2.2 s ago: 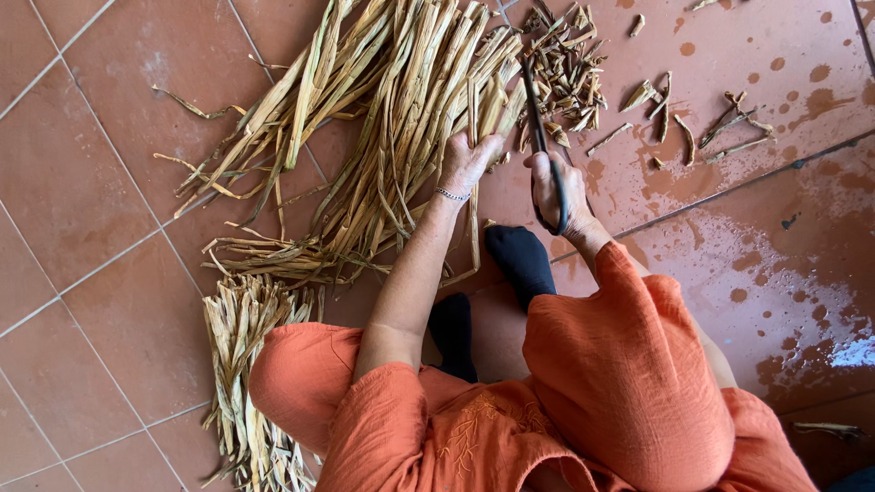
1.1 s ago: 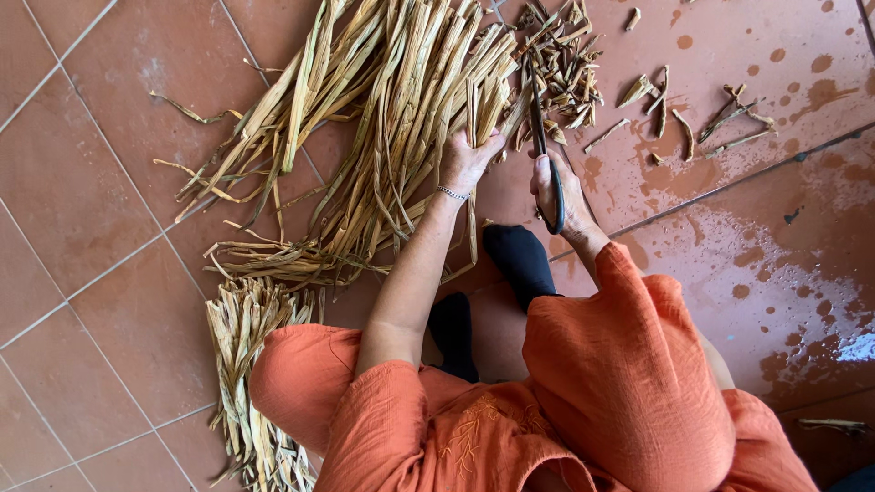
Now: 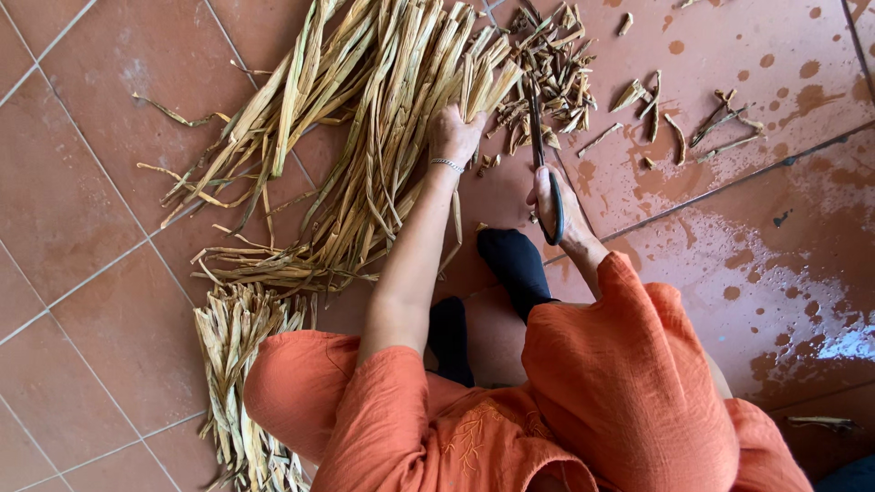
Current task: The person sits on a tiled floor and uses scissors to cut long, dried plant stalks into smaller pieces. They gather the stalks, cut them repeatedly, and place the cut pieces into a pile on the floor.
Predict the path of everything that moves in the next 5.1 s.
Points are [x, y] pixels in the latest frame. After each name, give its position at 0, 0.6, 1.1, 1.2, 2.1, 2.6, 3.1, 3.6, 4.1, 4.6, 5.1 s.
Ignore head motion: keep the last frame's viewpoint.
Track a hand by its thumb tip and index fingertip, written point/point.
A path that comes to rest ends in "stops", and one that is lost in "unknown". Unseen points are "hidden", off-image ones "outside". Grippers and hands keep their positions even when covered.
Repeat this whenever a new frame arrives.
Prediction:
bunch of long dried stalks: [472, 104] [481, 126] [480, 127] [480, 126] [451, 82] [466, 119] [473, 120] [474, 108] [461, 117] [463, 124] [459, 89]
left hand: [483, 114]/[471, 118] [497, 141]/[494, 139] [494, 142]/[492, 137] [494, 142]/[493, 137] [456, 99]/[444, 97] [476, 136]/[475, 143] [486, 135]/[489, 128] [481, 127]/[470, 123] [483, 128]/[480, 125] [486, 137]/[481, 132] [462, 99]/[451, 103]
right hand: [541, 170]/[533, 173] [531, 169]/[528, 174] [544, 166]/[525, 175] [544, 168]/[527, 179] [548, 157]/[538, 165] [544, 148]/[537, 143] [536, 151]/[536, 156] [555, 158]/[541, 173] [535, 176]/[531, 163] [538, 163]/[529, 171] [553, 172]/[541, 185]

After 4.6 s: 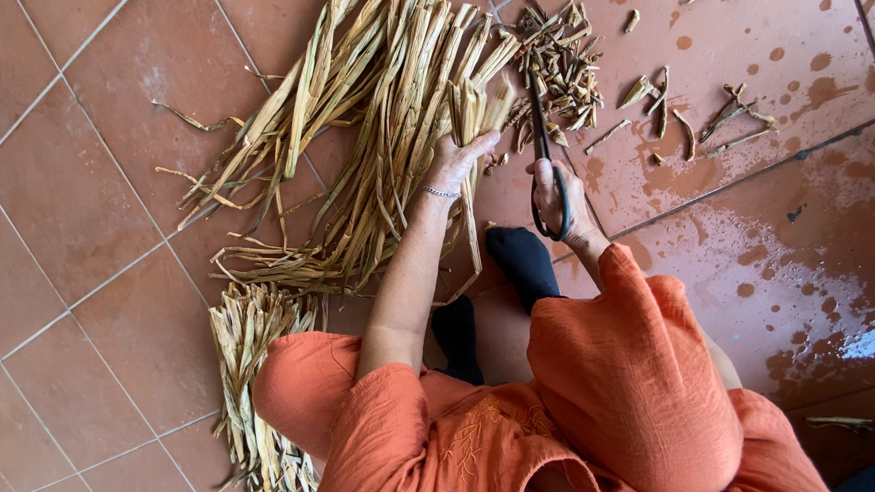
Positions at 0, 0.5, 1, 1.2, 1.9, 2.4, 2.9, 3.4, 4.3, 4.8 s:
black-handled scissors: [543, 150] [557, 157] [548, 145] [551, 140] [567, 126] [551, 142] [545, 149] [554, 142] [536, 133] [551, 156]
bunch of long dried stalks: [468, 123] [463, 89] [467, 116] [473, 126] [462, 113] [475, 79] [485, 122] [466, 119] [460, 93] [465, 90]
left hand: [490, 136]/[486, 131] [466, 99]/[455, 103] [480, 129]/[475, 125] [489, 142]/[484, 137] [483, 129]/[477, 124] [479, 94]/[467, 88] [500, 138]/[492, 129] [480, 132]/[474, 119] [474, 115]/[469, 112] [489, 111]/[485, 94]
right hand: [542, 161]/[534, 169] [558, 170]/[546, 183] [548, 161]/[546, 143] [548, 154]/[546, 141] [564, 135]/[550, 150] [554, 158]/[547, 165] [541, 157]/[539, 151] [552, 144]/[542, 158] [541, 149]/[538, 136] [546, 150]/[555, 119]

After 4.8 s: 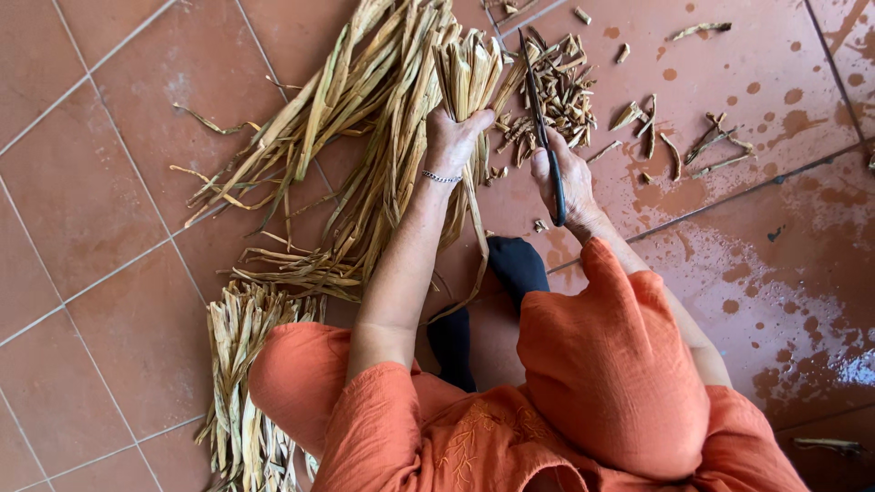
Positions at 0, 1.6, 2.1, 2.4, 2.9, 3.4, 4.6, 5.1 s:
black-handled scissors: [541, 134] [435, 315] [435, 315] [435, 315] [435, 315] [435, 315] [520, 187] [521, 195]
bunch of long dried stalks: [466, 98] hidden [323, 218] [314, 151] [383, 148] [417, 127] [391, 117] [378, 150]
right hand: [537, 152]/[545, 127] [444, 184]/[437, 113] [372, 231]/[284, 175] [395, 215]/[370, 178] [449, 97]/[445, 92] [473, 90]/[451, 77] [527, 204]/[539, 186] [538, 212]/[556, 191]

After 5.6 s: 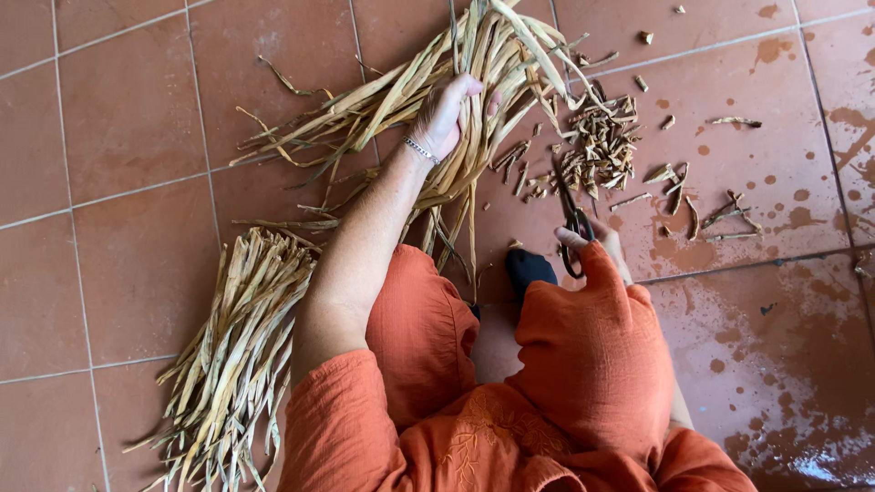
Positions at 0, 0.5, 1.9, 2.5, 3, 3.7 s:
black-handled scissors: [571, 215] [569, 205] [545, 183] [589, 156] [652, 148] [570, 186]
left hand: [479, 86]/[493, 87] [480, 70]/[478, 77] [479, 65]/[483, 74] [482, 70]/[485, 80] [484, 77]/[482, 89] [474, 69]/[475, 78]
right hand: [559, 234]/[578, 211] [574, 222]/[579, 194] [554, 192]/[538, 173] [592, 185]/[582, 146] [647, 169]/[621, 147] [576, 206]/[552, 188]

